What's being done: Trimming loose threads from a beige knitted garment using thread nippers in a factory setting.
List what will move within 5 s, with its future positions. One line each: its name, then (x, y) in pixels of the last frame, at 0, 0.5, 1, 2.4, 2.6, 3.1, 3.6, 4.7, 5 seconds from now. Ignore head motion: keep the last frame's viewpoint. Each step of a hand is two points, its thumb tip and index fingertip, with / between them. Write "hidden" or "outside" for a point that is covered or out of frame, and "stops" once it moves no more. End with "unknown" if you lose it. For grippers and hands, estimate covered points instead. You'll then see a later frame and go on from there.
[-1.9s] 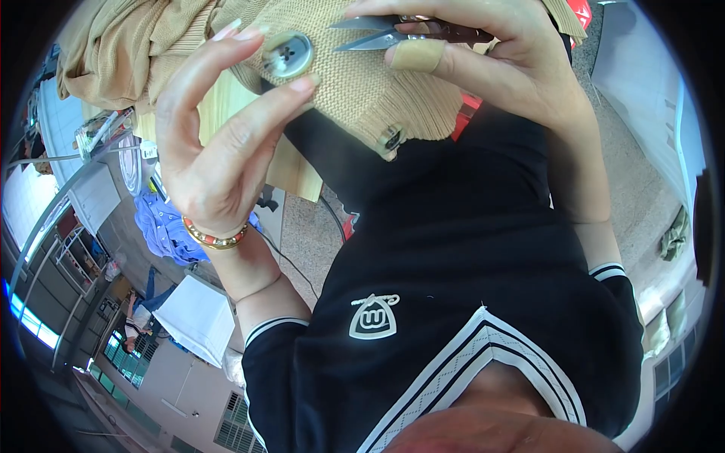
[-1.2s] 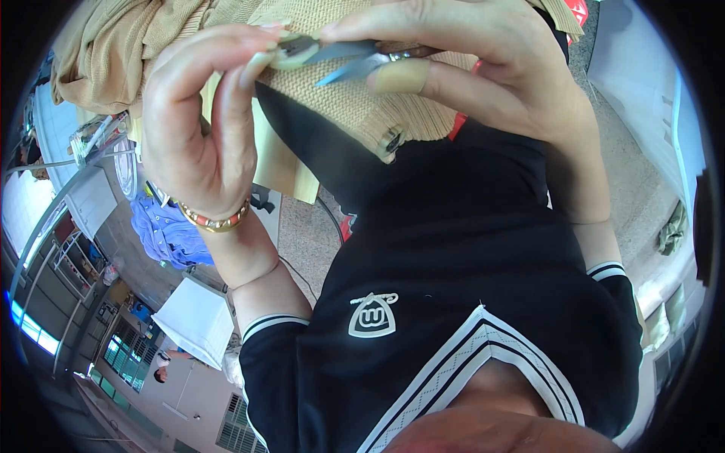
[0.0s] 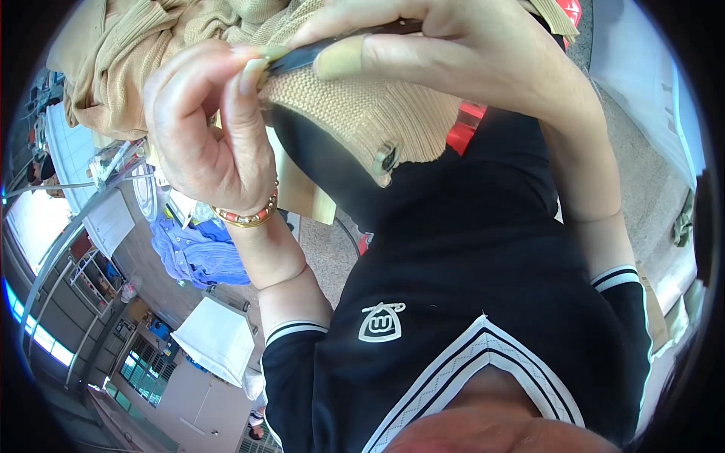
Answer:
metal thread nippers: (340, 43) (348, 39) (384, 73) (349, 88) (352, 86) (386, 95) (393, 143) (383, 171) (375, 187)
beige knitted cardigan: (351, 91) (370, 93) (343, 101) (313, 95) (308, 99) (315, 83) (323, 76) (334, 71) (326, 83)
left hand: (255, 58)/(228, 49) (255, 94)/(225, 56) (239, 86)/(232, 79) (264, 120)/(258, 98) (262, 130)/(241, 112) (286, 144)/(281, 99) (297, 128)/(288, 100) (262, 132)/(276, 93) (258, 143)/(271, 107)
right hand: (352, 57)/(303, 29) (385, 54)/(350, 24) (391, 100)/(344, 38) (381, 109)/(323, 50) (376, 113)/(321, 54) (387, 131)/(336, 70) (388, 126)/(327, 106) (383, 142)/(351, 128) (377, 155)/(362, 145)

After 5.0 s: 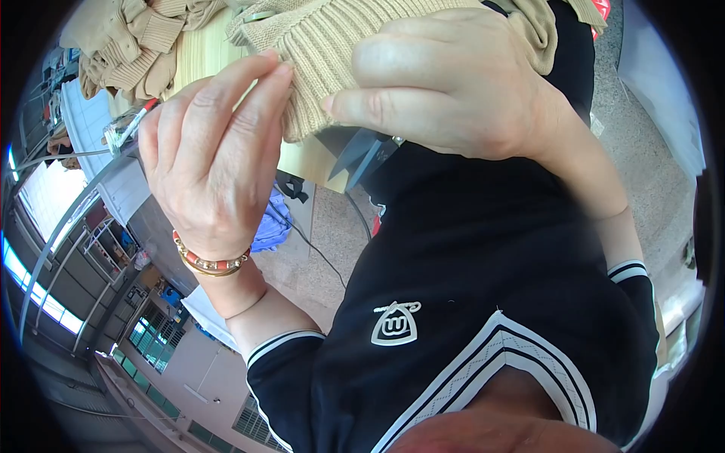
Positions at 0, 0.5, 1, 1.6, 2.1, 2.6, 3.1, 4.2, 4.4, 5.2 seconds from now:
metal thread nippers: (379, 147) (387, 135) (384, 128) (383, 122) (396, 102) (391, 87) (316, 14) (293, 32) (313, 19) outside
beige knitted cardigan: (334, 45) (333, 44) (327, 44) (328, 48) (316, 51) (312, 35) (315, 37) (321, 45) (320, 45) outside
left hand: (267, 105)/(279, 69) (276, 83)/(277, 70) (271, 71)/(272, 62) (272, 87)/(271, 66) (270, 78)/(266, 67) (259, 63)/(255, 51) (261, 47)/(253, 34) (247, 46)/(245, 26) (242, 57)/(239, 28) outside
right hand: (384, 116)/(368, 104) (391, 108)/(393, 95) (384, 100)/(342, 93) (375, 98)/(334, 93) (380, 96)/(347, 74) (383, 106)/(338, 66) (334, 35)/(262, 3) (312, 40)/(257, 26) (341, 31)/(291, 2) outside

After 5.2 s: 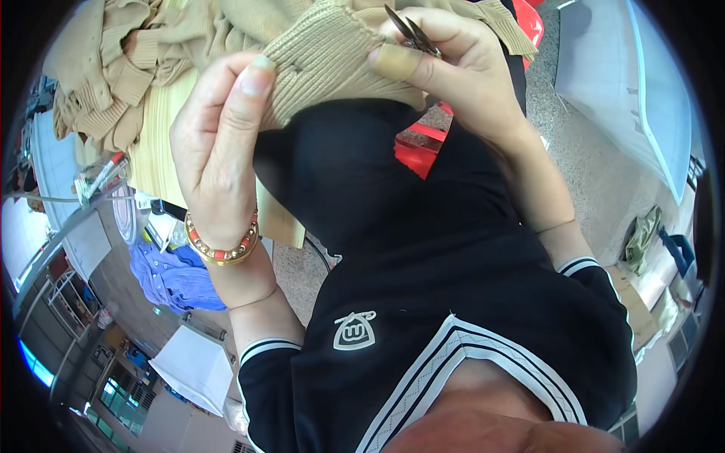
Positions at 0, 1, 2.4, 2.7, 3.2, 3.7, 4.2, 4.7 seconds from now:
metal thread nippers: (417, 36) (387, 52) (618, 28) (613, 37) (637, 60) (612, 64) (619, 85) (653, 115)
beige knitted cardigan: (317, 51) (340, 46) (388, 20) (391, 24) (387, 26) (376, 30) (341, 25) outside
left hand: (258, 68)/(277, 63) (296, 41)/(312, 52) (323, 68)/(321, 57) (277, 34)/(301, 27) (288, 72)/(299, 36) (248, 79)/(273, 27) (266, 73)/(256, 5) (304, 26)/outside
right hand: (368, 63)/(359, 46) (386, 68)/(368, 13) (601, 21)/(591, 27) (600, 30)/(594, 46) (627, 57)/(624, 56) (604, 58)/(601, 58) (616, 76)/(611, 79) (647, 109)/(643, 110)

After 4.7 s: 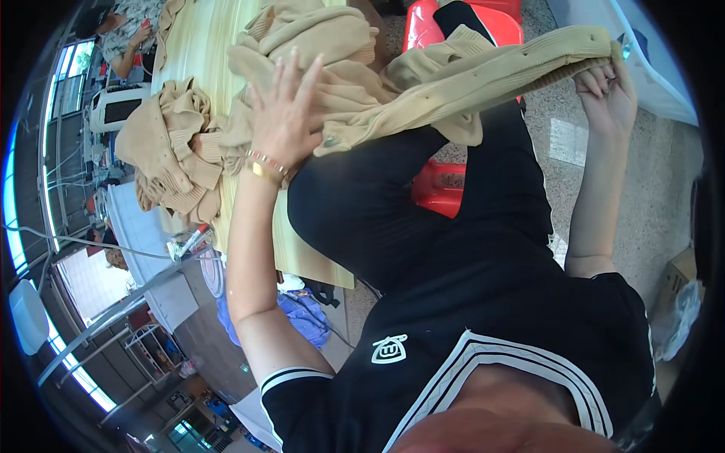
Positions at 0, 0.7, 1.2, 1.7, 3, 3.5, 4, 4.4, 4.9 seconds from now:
metal thread nippers: (623, 53) hidden (609, 68) (598, 85) (573, 93) (560, 76) (551, 63) (530, 56) (496, 85)
beige knitted cardigan: (357, 85) (388, 40) (506, 153) outside (193, 8) (193, 43) stops
beige knitted cardigan: (238, 125) (238, 125) (238, 125) (238, 125) (238, 125) (304, 78) (241, 125) (271, 123) (277, 79)
left hand: (317, 121)/(321, 57) (110, 15)/outside (552, 162)/(545, 79) unknown
right hand: (615, 52)/(611, 56) (665, 80)/(658, 83) (600, 57)/(589, 50) (586, 73)/(578, 65) (565, 87)/(558, 82) (553, 75)/(545, 71) (541, 60)/(531, 57) (520, 56)/(511, 53) (483, 88)/(477, 89)

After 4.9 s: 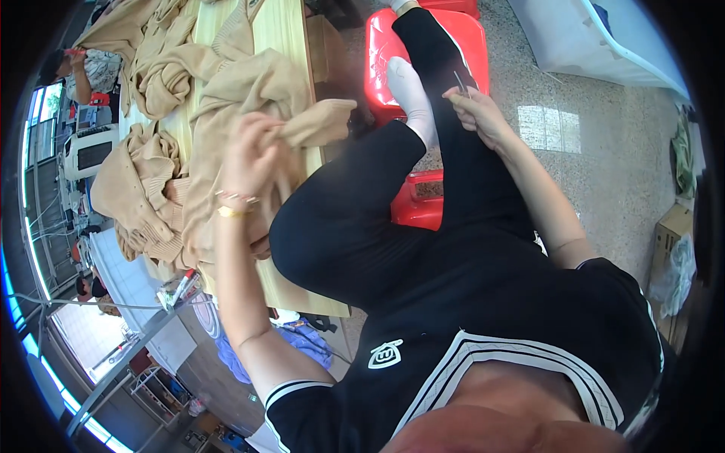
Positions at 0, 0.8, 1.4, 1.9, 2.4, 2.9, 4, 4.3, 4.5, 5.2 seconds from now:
metal thread nippers: (464, 91) (464, 92) (313, 150) (312, 119) (353, 120) (389, 123) (325, 256) stops
beige knitted cardigan: (244, 136) (203, 177) (218, 216) (220, 234) (269, 230) (275, 226) (286, 235) stops
left hand: (265, 146)/(268, 124) (216, 194)/(197, 182) (244, 200)/(236, 189) (219, 237)/(204, 219) (266, 288)/(257, 284) (299, 264)/(275, 249) (315, 282)/(293, 289) (317, 280)/(298, 287) stops
right hand: (452, 96)/(446, 97) (452, 102)/(446, 103) (291, 172)/(271, 152) (302, 136)/(281, 124) (317, 78)/(298, 70) (368, 146)/(343, 119) (347, 257)/(315, 237) stops

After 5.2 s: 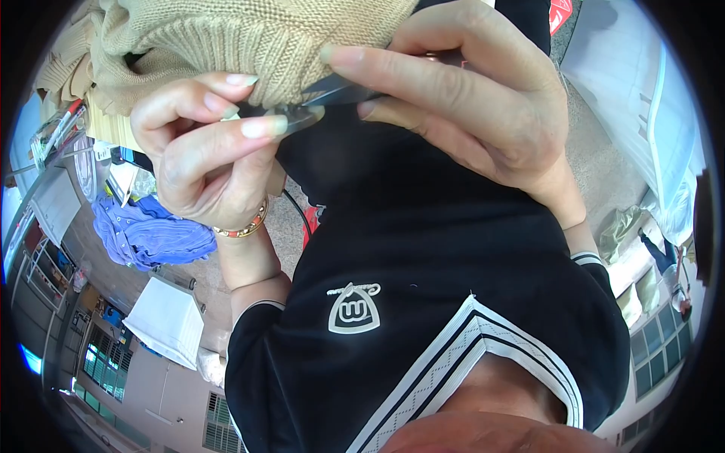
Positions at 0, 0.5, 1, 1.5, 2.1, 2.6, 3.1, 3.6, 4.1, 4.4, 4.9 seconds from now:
metal thread nippers: (353, 88) (339, 93) (368, 62) outside (456, 42) (460, 32) (402, 38) (417, 27) (465, 47) (484, 66) (487, 38)
beige knitted cardigan: (244, 34) (241, 37) (234, 33) outside outside outside outside outside outside outside outside
left hand: (294, 122)/(258, 128) (300, 128)/(263, 127) (285, 117)/(252, 118) (309, 134)/(273, 90) (242, 126)/(201, 81) (342, 35)/outside (303, 10)/outside (300, 9)/outside (288, 70)/(280, 25) (288, 82)/(269, 48) (321, 81)/(320, 41)
right hand: (410, 111)/(379, 36) (431, 108)/(407, 28) (411, 81)/outside (475, 4)/outside (430, 67)/outside (428, 48)/outside (391, 45)/outside (423, 51)/outside (448, 77)/(440, 2) (456, 101)/outside (453, 47)/(434, 6)

